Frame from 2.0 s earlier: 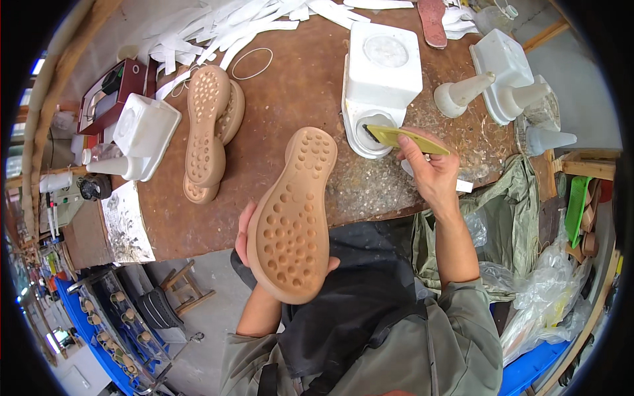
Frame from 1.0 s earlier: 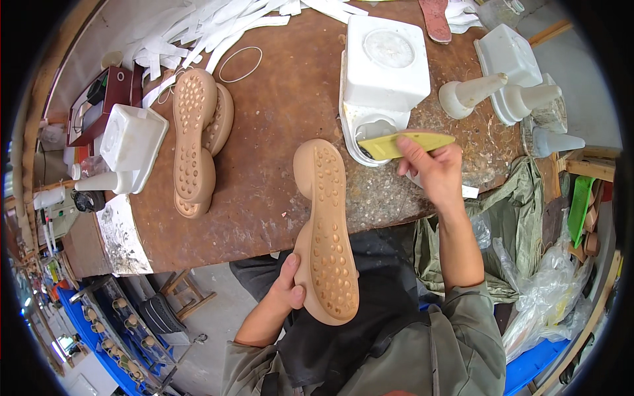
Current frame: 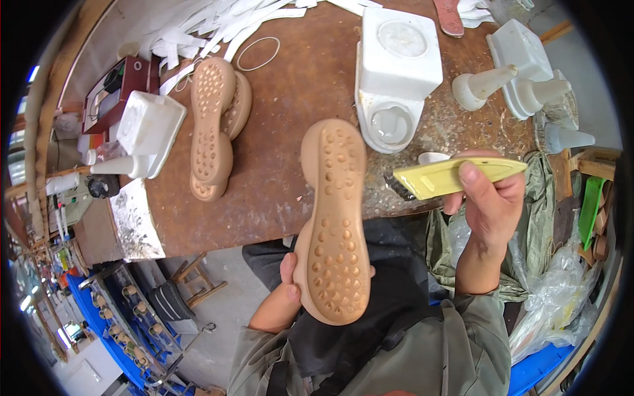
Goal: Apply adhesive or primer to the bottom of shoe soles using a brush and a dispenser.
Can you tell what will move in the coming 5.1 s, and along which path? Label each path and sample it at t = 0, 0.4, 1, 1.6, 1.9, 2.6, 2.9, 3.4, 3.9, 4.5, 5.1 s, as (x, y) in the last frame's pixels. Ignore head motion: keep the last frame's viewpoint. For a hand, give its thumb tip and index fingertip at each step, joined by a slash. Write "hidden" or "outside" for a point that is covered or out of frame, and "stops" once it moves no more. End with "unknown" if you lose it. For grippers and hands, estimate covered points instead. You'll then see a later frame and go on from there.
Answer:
tan shoe sole: (335, 220) (345, 259) (348, 292) (356, 280) (358, 268) (352, 252) (309, 217) (313, 181) (307, 178) (340, 212) (297, 358)
yellow-green flat brush: (454, 176) (427, 215) (435, 288) (407, 326) (402, 339) (442, 258) (445, 144) (415, 133) (431, 151) (372, 299) (350, 392)
left hand: (280, 262)/(349, 226) (270, 327)/(360, 262) (280, 351)/(348, 276) (277, 335)/(336, 268) (278, 321)/(340, 264) (279, 279)/(355, 249) (356, 264)/(263, 220) (340, 219)/(280, 217) (333, 217)/(302, 220) (339, 246)/(326, 238) (248, 351)/(256, 329)
right hand: (459, 166)/(450, 155) (436, 221)/(430, 194) (446, 288)/(446, 262) (408, 330)/(414, 314) (395, 339)/(406, 330) (439, 274)/(431, 257) (445, 149)/(439, 138) (411, 135)/(410, 126) (432, 146)/(428, 142) (378, 307)/(379, 287) (351, 393)/(355, 391)

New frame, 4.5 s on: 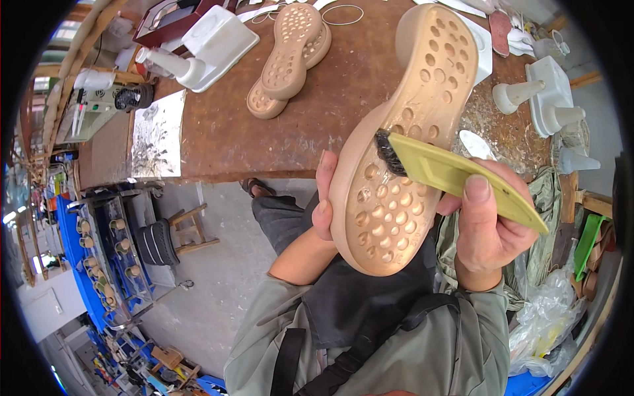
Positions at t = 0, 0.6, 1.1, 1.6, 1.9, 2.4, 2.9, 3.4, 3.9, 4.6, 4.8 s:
tan shoe sole: (406, 139) (384, 227) (408, 270) (422, 278) (419, 279) (417, 275) (371, 240) (376, 236) (372, 233) (376, 207) (374, 172)
yellow-green flat brush: (458, 176) (412, 309) (415, 340) (429, 343) (438, 336) (462, 314) (441, 209) (424, 232) (426, 274) (482, 113) (467, 109)
left hand: (388, 180)/(398, 148) (289, 248)/(345, 183) (407, 297)/(333, 267) (401, 314)/(384, 236) (399, 322)/(403, 230) (390, 317)/(409, 209) (282, 213)/(370, 157) (291, 195)/(393, 147) (288, 197)/(398, 150) (348, 216)/(394, 205) (359, 183)/(388, 176)
right hand: (462, 185)/(465, 163) (411, 310)/(425, 298) (414, 341)/(425, 333) (429, 343)/(434, 338) (436, 338)/(440, 332) (470, 325)/(466, 312) (443, 212)/(444, 195) (423, 236)/(428, 221) (422, 279)/(435, 263) (480, 114)/(476, 109) (465, 110)/(464, 104)

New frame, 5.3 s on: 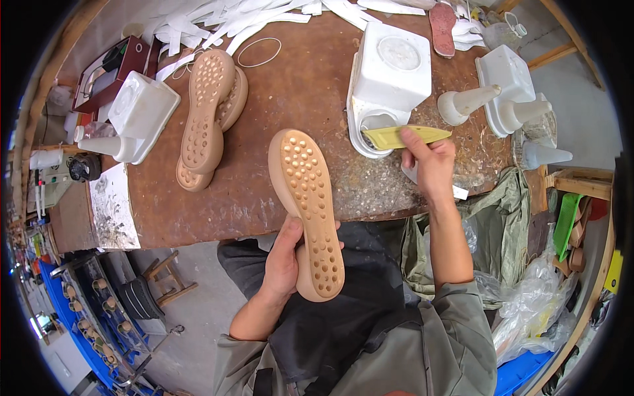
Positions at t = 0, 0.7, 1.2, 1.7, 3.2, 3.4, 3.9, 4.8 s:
tan shoe sole: (311, 210) (323, 238) (314, 279) (292, 316) (347, 333) (347, 333) (354, 336) (313, 301)
yellow-green flat brush: (406, 137) (371, 227) (375, 309) (366, 362) outside (365, 395) (387, 383) (400, 280)
left hand: (295, 219)/(322, 208) (289, 257)/(346, 236) (284, 318)/(348, 286) (254, 337)/(317, 298) (320, 308)/(359, 310) (335, 305)/(364, 307) (345, 312)/(373, 318) (278, 335)/(331, 283)
right hand: (405, 134)/(400, 136) (374, 227)/(371, 211) (377, 314)/(381, 297) (363, 364)/(369, 354) outside/(350, 393) outside/(356, 385) outside/(376, 370) (392, 291)/(384, 275)

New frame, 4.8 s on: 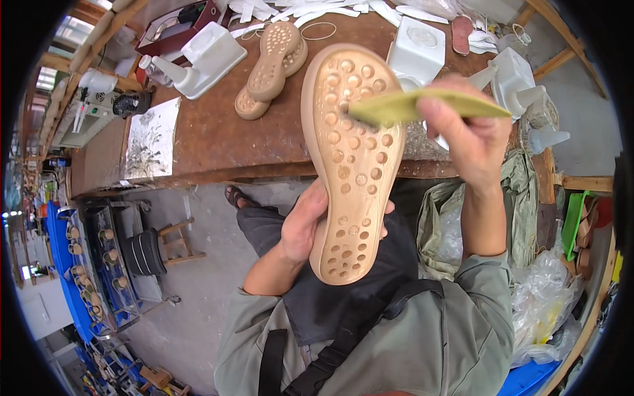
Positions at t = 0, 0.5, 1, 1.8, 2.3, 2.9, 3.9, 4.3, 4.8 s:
tan shoe sole: (355, 163) (329, 152) (308, 134) (310, 123) outside hidden hidden hidden outside
yellow-green flat brush: (426, 105) (470, 128) (570, 256) (548, 307) (502, 155) (492, 159) (501, 173) (494, 192) (445, 169)
white glue dispenser with open well: (416, 54) (416, 54) (416, 54) (416, 54) (416, 54) (418, 60) (434, 79) (413, 64) (413, 64)
left hand: (318, 186)/(368, 163) (270, 153)/(324, 141) (260, 200)/(251, 155) (229, 251)/(212, 168) outside (412, 68)/(437, 28) (430, 60)/(423, 40) (392, 58)/(379, 24) (272, 60)/(258, 61)
right hand: (422, 117)/(415, 101) (483, 129)/(473, 118) (559, 288)/(527, 287) (587, 317)/(550, 293) (529, 123)/(506, 151) (514, 135)/(499, 147) (516, 151)/(508, 161) (508, 168)/(500, 179) (443, 148)/(434, 139)

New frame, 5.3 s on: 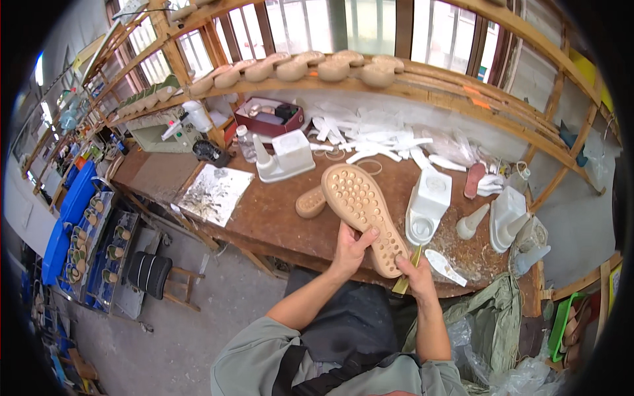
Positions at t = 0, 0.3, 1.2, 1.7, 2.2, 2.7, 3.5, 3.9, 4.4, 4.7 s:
yellow-green flat brush: (407, 271) (429, 277) (436, 236) (432, 236) (439, 244) (432, 218) (426, 240) (412, 258) (397, 269) (390, 281)
tan shoe sole: (367, 216) (374, 237) (371, 233) (379, 237) (377, 242) hidden hidden hidden hidden hidden
left hand: (376, 231)/(365, 207) (345, 251)/(361, 196) (371, 281)/(353, 223) (367, 286)/(368, 232) (339, 238)/(372, 247) unknown
right hand: (400, 257)/(396, 258) (421, 272)/(412, 271) (434, 235)/(435, 232) (430, 236)/(432, 233) (440, 239)/(437, 241) (436, 217)/(433, 214) (428, 241)/(430, 233) (408, 259)/(416, 251) (394, 273)/(403, 262) (389, 284)/(395, 268)

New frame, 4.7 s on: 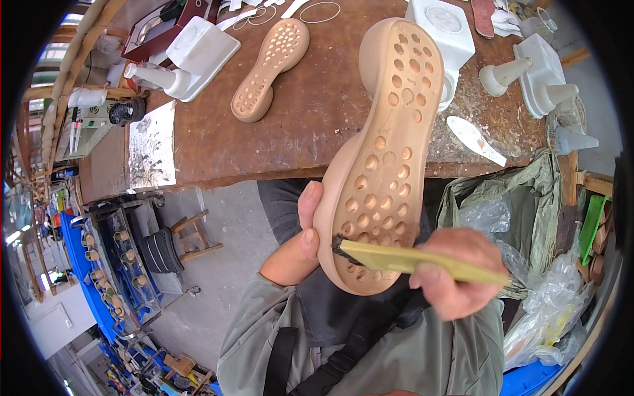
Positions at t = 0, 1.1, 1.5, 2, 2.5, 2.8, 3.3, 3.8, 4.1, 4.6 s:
yellow-green flat brush: (420, 261) (453, 99) (463, 101) (424, 151) (405, 248) (382, 296) (365, 338) (367, 352) (378, 348) (397, 338)
tan shoe sole: hidden (363, 107) (357, 114) (380, 115) (356, 179) (338, 221) (346, 265) (357, 288) (361, 293) (367, 288)
right hand: (418, 262)/(426, 235) (453, 99)/(453, 93) (463, 99)/(460, 98) (432, 151)/(433, 134) (404, 254)/(415, 234) (380, 299)/(391, 288) (368, 340)/(370, 333) (371, 355)/(366, 349) (382, 350)/(375, 345) (420, 358)/(403, 330)

